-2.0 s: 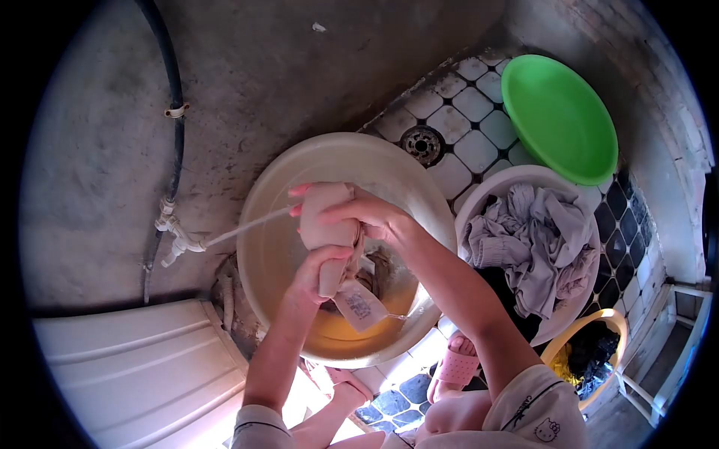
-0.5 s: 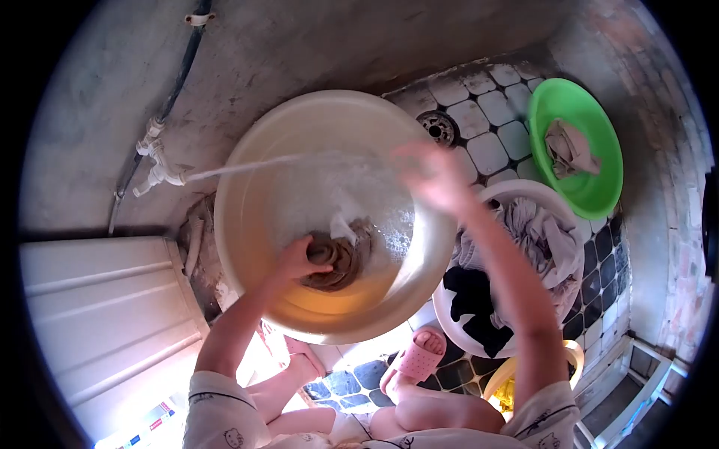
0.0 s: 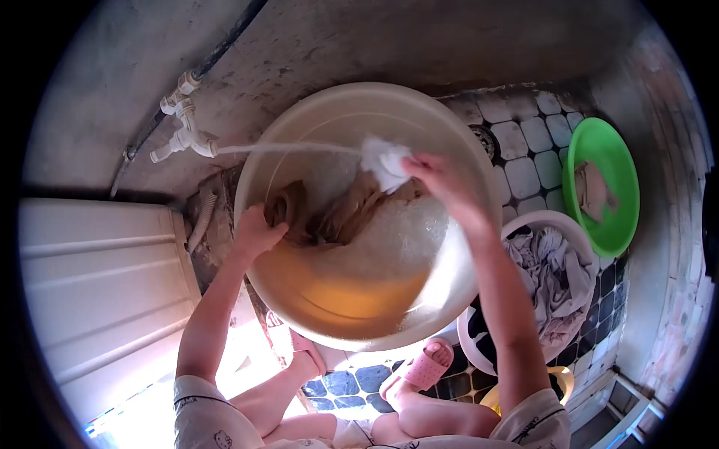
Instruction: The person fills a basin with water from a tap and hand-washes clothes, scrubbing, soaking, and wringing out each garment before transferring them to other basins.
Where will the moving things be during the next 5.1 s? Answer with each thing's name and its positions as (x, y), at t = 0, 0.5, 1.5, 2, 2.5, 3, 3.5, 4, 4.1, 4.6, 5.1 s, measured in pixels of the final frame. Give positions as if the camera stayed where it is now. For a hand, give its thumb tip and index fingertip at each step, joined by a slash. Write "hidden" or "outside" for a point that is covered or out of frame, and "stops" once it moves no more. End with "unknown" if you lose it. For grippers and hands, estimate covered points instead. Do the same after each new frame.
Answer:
brown garment: (340, 211) (344, 207) (342, 205) (339, 206) (346, 194) (344, 208) (350, 189) (358, 204) (356, 214) (358, 216) (357, 221)
left hand: (285, 231)/(271, 222) (359, 244)/(350, 198) (348, 227)/(338, 195) (328, 209)/(321, 207) (350, 211)/(328, 174) (369, 228)/(347, 188) (296, 191)/(312, 193) (343, 199)/(330, 188) (334, 183)/(331, 184) (344, 185)/(351, 190) (329, 216)/(321, 193)
right hand: (403, 164)/(403, 169) (390, 188)/(396, 168) (369, 217)/(363, 186) (364, 195)/(374, 164) (367, 210)/(374, 182) (329, 224)/(332, 202) (403, 155)/(410, 146) (372, 202)/(379, 188) (357, 199)/(367, 188) (341, 170)/(353, 166) (387, 207)/(391, 167)

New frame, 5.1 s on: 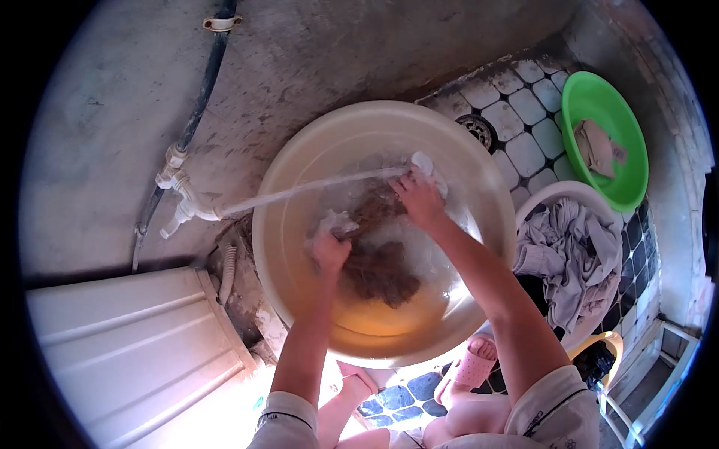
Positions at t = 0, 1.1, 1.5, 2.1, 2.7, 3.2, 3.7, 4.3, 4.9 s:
brown garment: (374, 241) (367, 221) (364, 224) (374, 240) (297, 230) (362, 234) (367, 285) (351, 323) (509, 219)
left hand: (347, 243)/(333, 222) (361, 222)/(358, 215) (331, 227)/(349, 203) (361, 257)/(343, 219) (363, 265)/(330, 235) (394, 250)/(365, 228) (381, 300)/(381, 295) (388, 367)/(404, 357) (570, 253)/(610, 247)
right hand: (399, 220)/(393, 181) (388, 209)/(387, 189) (343, 275)/(340, 251) (390, 236)/(388, 213) (321, 379)/(324, 261) (429, 197)/(379, 204) (355, 235)/(340, 245) (334, 327)/(340, 321) (587, 179)/(571, 168)

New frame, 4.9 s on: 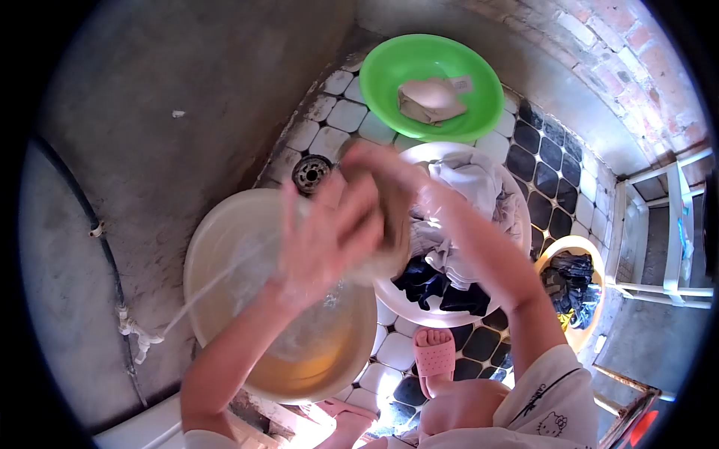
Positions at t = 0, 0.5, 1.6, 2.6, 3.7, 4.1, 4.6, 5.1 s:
brown garment: (382, 219) (451, 77) stops
white garment with dark print and trim: (410, 189) (410, 189) (410, 189) (300, 279) (270, 286) (276, 290) (267, 320) (292, 306)
large pale grey garment: (470, 202) (470, 202) (441, 228) (435, 219) stops
left hand: (351, 242)/(374, 213) (319, 254)/(312, 230) (282, 182)/(284, 192) (260, 307)/(245, 301) (256, 307)/(233, 300) (245, 299)/(250, 297) (240, 308)/(254, 299) (129, 360)/(149, 354)
right hand: (345, 165)/(333, 166) (457, 212)/(477, 172) (441, 205)/(455, 163) (295, 308)/(276, 286) (266, 273)/(259, 251) (275, 289)/(276, 270) (227, 321)/(228, 312) (291, 299)/(275, 287)

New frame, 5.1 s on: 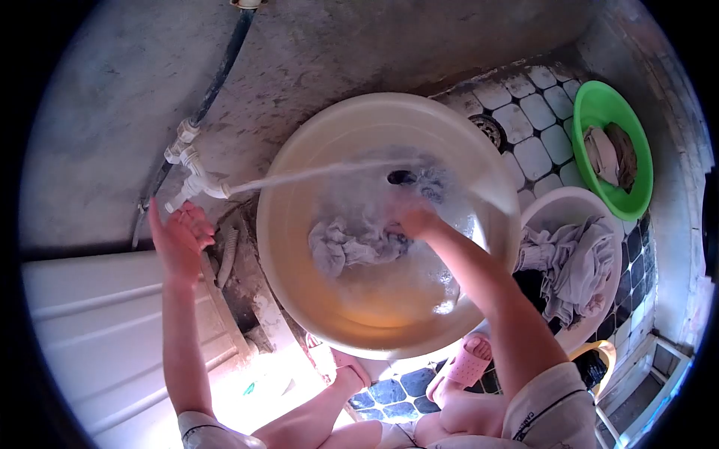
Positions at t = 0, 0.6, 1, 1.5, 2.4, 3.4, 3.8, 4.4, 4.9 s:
white garment with dark print and trim: (371, 236) (367, 219) (375, 195) (381, 203) (374, 212) (409, 269) (395, 265) (392, 292) (502, 225)
left hand: (155, 201)/(190, 205) (196, 241)/(188, 235) (334, 227)/(325, 210) (379, 224)/(369, 213) (361, 226)/(348, 212) (405, 266)/(408, 250) (389, 252)/(386, 240) (406, 300)/(402, 285) (530, 252)/(517, 200)
right hand: (389, 233)/(379, 210) (365, 237)/(366, 217) (404, 172)/(401, 130) (412, 209)/(408, 184) (396, 225)/(384, 206) (382, 207)/(383, 224) (380, 199)/(382, 198) (376, 255)/(378, 245) (518, 189)/(520, 187)

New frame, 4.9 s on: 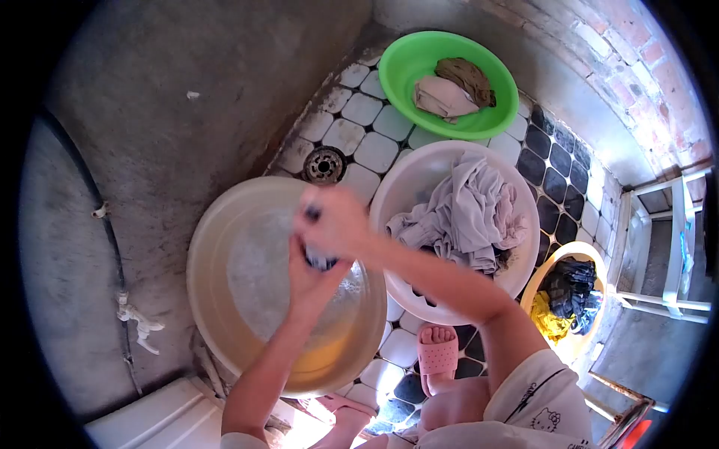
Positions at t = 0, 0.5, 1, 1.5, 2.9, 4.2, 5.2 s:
white garment with dark print and trim: (318, 247) (444, 110) stops
large pale grey garment: (463, 211) (451, 215) (504, 145) (256, 283) (204, 297) (269, 293) (212, 333)
left hand: (350, 253)/(316, 221) (326, 294)/(311, 278) (416, 253)/(397, 195) (222, 305)/(220, 301) (178, 323)/(182, 299) (240, 290)/(244, 285) (178, 353)/(156, 329)
right hand: (302, 217)/(307, 212) (460, 230)/(468, 202) (617, 105)/(599, 63) (260, 247)/(257, 220) (211, 273)/(194, 252) (250, 266)/(244, 246) (277, 271)/(271, 249)

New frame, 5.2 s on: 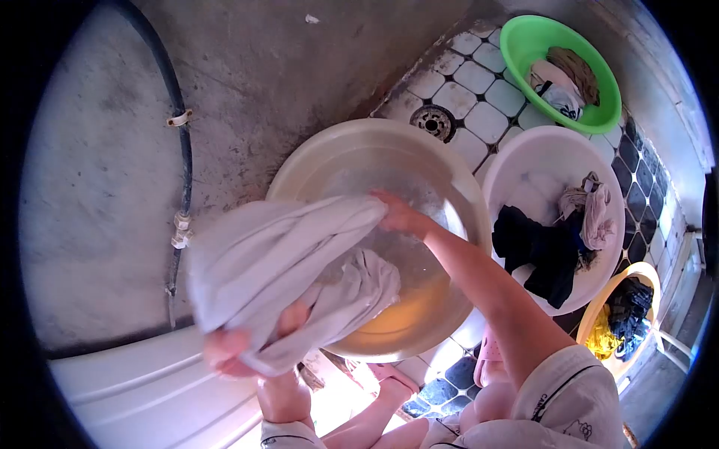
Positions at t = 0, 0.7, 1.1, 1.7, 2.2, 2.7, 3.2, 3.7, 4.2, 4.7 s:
large pale grey garment: (290, 275) (375, 240) (363, 232) (372, 238) (371, 232) (365, 245) (373, 237) (379, 240) (255, 270) (362, 225)
left hand: (257, 294)/(230, 261) (412, 273)/(403, 262) (403, 268)/(389, 264) (412, 266)/(405, 259) (414, 262)/(411, 259) (325, 241)/(342, 227) (343, 238)/(337, 230) (354, 262)/(349, 260) (197, 307)/(154, 248) (317, 234)/(307, 224)
right hand: (369, 221)/(366, 197) (381, 264)/(355, 245) (353, 209)/(355, 193) (346, 215)/(346, 205) (364, 252)/(351, 225) (349, 255)/(357, 220) (363, 203)/(361, 178) (373, 232)/(362, 203) (339, 261)/(312, 216) (397, 202)/(395, 172)

